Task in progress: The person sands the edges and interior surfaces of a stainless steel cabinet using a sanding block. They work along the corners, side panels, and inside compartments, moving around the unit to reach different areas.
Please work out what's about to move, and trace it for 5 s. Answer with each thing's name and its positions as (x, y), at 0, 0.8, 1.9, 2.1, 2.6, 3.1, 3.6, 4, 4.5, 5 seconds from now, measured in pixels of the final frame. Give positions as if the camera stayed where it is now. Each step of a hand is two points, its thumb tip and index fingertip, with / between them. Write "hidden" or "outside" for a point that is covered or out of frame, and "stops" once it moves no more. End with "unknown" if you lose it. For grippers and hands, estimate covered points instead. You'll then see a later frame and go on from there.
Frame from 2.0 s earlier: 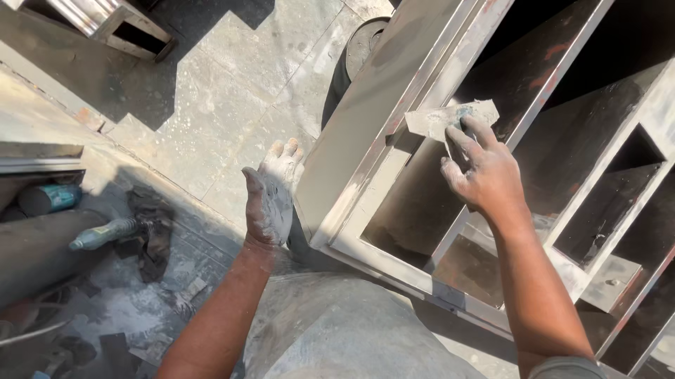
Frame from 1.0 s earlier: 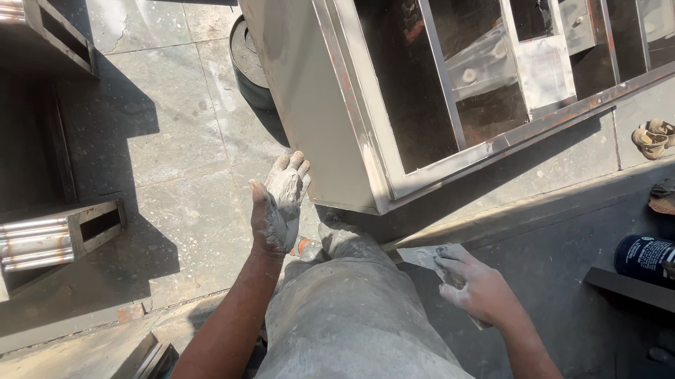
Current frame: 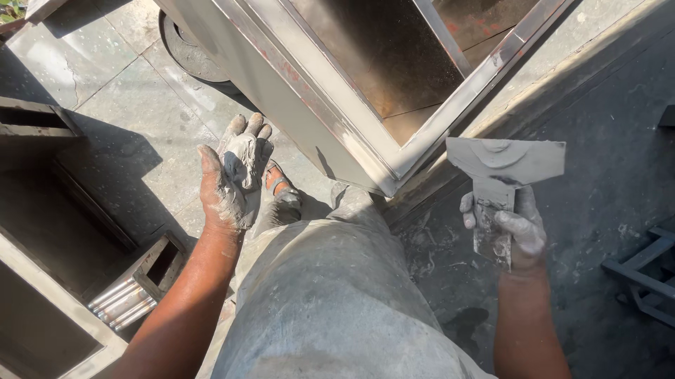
wide metal putty knife: (499, 179) (441, 194) (378, 249) (424, 238) (409, 231) (362, 180) (327, 208) (333, 255) (442, 231) (284, 196)
lump of grey putty: (242, 161) (291, 166) (309, 93) (295, 113) (310, 160) (263, 96) (259, 105) (327, 224) (450, 210) (272, 169)
left hand: (197, 147)/(241, 120) (254, 153)/(291, 126) (278, 42)/(337, 61) (271, 71)/(319, 82) (288, 129)/(331, 125) (242, 49)/(302, 77) (238, 64)/(302, 97) (388, 183)/(411, 211) (367, 183)/(366, 169) (276, 226)/(281, 209)
right hand: (499, 217)/(496, 168) (449, 231)/(438, 194) (365, 282)/(380, 243) (409, 276)/(423, 240) (402, 263)/(400, 227) (319, 191)/(365, 187) (287, 231)/(327, 218) (341, 280)/(324, 237) (454, 269)/(429, 218) (422, 179)/(475, 151)

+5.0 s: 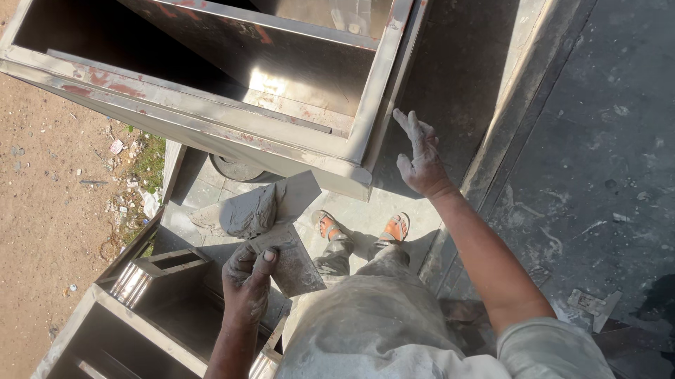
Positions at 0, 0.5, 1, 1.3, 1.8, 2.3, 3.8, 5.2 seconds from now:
wide metal putty knife: (272, 226) (283, 221) (287, 225) (286, 225) (282, 190) (235, 139) (299, 241) (327, 264)
lump of grey putty: (251, 211) (267, 207) (273, 209) (271, 208) (270, 171) (234, 119) (306, 230) (341, 248)
left hand: (272, 252)/(278, 238) (285, 249)/(291, 236) (288, 251)/(294, 238) (286, 250)/(292, 238) (277, 218)/(285, 203) (221, 158)/(234, 151) (253, 238)/(279, 220) (298, 268)/(318, 259)
right hand: (401, 156)/(409, 104) (377, 206)/(392, 156) (376, 208)/(376, 169) (391, 143)/(393, 95) (397, 122)/(407, 68) (363, 200)/(398, 182) (388, 229)/(394, 185) (361, 264)/(385, 240)

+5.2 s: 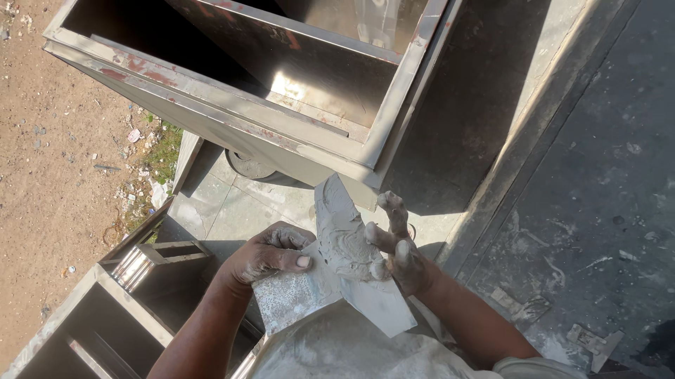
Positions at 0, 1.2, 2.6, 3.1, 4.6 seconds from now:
wide metal putty knife: (332, 263) (265, 133) (144, 40) (99, 31) (97, 42)
lump of grey putty: (348, 248) (258, 114) outside outside (58, 90)
left hand: (304, 263)/(324, 257) (256, 154)/(267, 153) outside outside/(13, 53) (15, 87)/(71, 81)
right hand: (366, 266)/(393, 241) (309, 166)/(302, 155) (162, 52)/(138, 36) (103, 29)/(97, 22) (105, 62)/(93, 38)

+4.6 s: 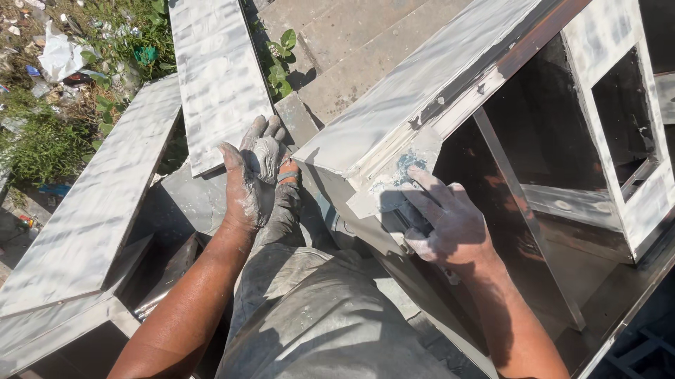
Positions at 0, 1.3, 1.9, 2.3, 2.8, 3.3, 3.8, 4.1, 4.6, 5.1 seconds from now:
wide metal putty knife: (401, 181) (490, 128) (540, 57) (499, 90) (416, 170) (386, 274) (407, 219) (349, 258) (410, 253) (419, 265)
lump of grey putty: (265, 160) (267, 147) (248, 200) (210, 209) (148, 175) (206, 178) (226, 177) (240, 160) (252, 170) (252, 174)
left hand: (217, 149)/(261, 120) (227, 120)/(276, 113) (210, 181)/(254, 165) (159, 188)/(214, 168) (85, 147)/(168, 129) (164, 144)/(226, 141) (194, 142)/(241, 149) (210, 117)/(258, 127) (239, 132)/(275, 144) (235, 137)/(274, 148)
right hand: (419, 245)/(416, 198) (497, 167)/(497, 126) (527, 85)/(540, 60) (506, 103)/(498, 96) (425, 192)/(424, 180) (362, 309)/(396, 270) (365, 234)/(396, 213) (324, 273)/(354, 240) (362, 275)/(396, 250) (373, 288)/(408, 270)

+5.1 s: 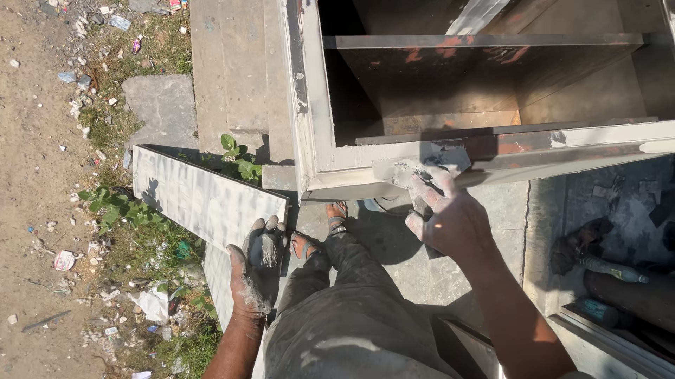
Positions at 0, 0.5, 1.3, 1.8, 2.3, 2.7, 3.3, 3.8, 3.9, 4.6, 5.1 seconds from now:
wide metal putty knife: (422, 172) (465, 176) (320, 108) (394, 124) (546, 118) (536, 118) (382, 43) (362, 68) (371, 138) (457, 8) (334, 59)
lump of grey putty: (266, 251) (286, 246) (359, 294) (333, 272) (410, 181) (359, 251) (291, 269) (276, 256) (277, 254) (263, 250) (268, 292)
left hand: (227, 246)/(261, 221) (245, 240)/(277, 213) (332, 322)/(331, 276) (304, 304)/(300, 249) (382, 206)/(375, 149) (332, 283)/(323, 228) (254, 300)/(263, 243) (241, 284)/(253, 232) (238, 280)/(251, 230) (219, 262)/(236, 223) (221, 305)/(236, 264)
right hand: (415, 221)/(420, 183) (447, 218)/(455, 185) (365, 125)/(323, 122) (450, 132)/(396, 138) (604, 117)/(542, 115) (570, 97)/(529, 109) (390, 59)/(357, 59) (367, 83)/(353, 85) (384, 147)/(371, 147) (433, 44)/(425, 9) (319, 72)/(313, 66)

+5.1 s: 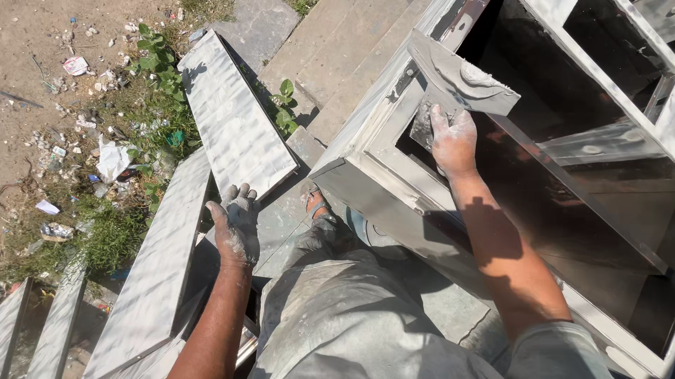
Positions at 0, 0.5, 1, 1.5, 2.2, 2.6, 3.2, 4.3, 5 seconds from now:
wide metal putty knife: (454, 86) (540, 263) (413, 238) (390, 188) (395, 178) (371, 221) (401, 193) (358, 232) (324, 228)
lump of grey putty: (242, 218) (278, 227) (273, 199) (243, 152) (261, 140) (254, 144) (264, 151) (268, 149) (255, 195)
left hand: (202, 194)/(234, 176) (248, 209)/(280, 188) (247, 172)/(282, 165) (222, 111)/(258, 121) (249, 101)/(281, 116) (245, 105)/(275, 120) (255, 112)/(284, 126) (261, 110)/(290, 125) (233, 168)/(276, 164)
right hand: (434, 86)/(432, 78) (521, 287)/(495, 261) (397, 285)/(422, 239) (354, 205)/(388, 187) (352, 200)/(388, 180) (335, 243)/(370, 214) (360, 218)/(396, 195) (317, 259)/(353, 230) (306, 257)/(334, 226)

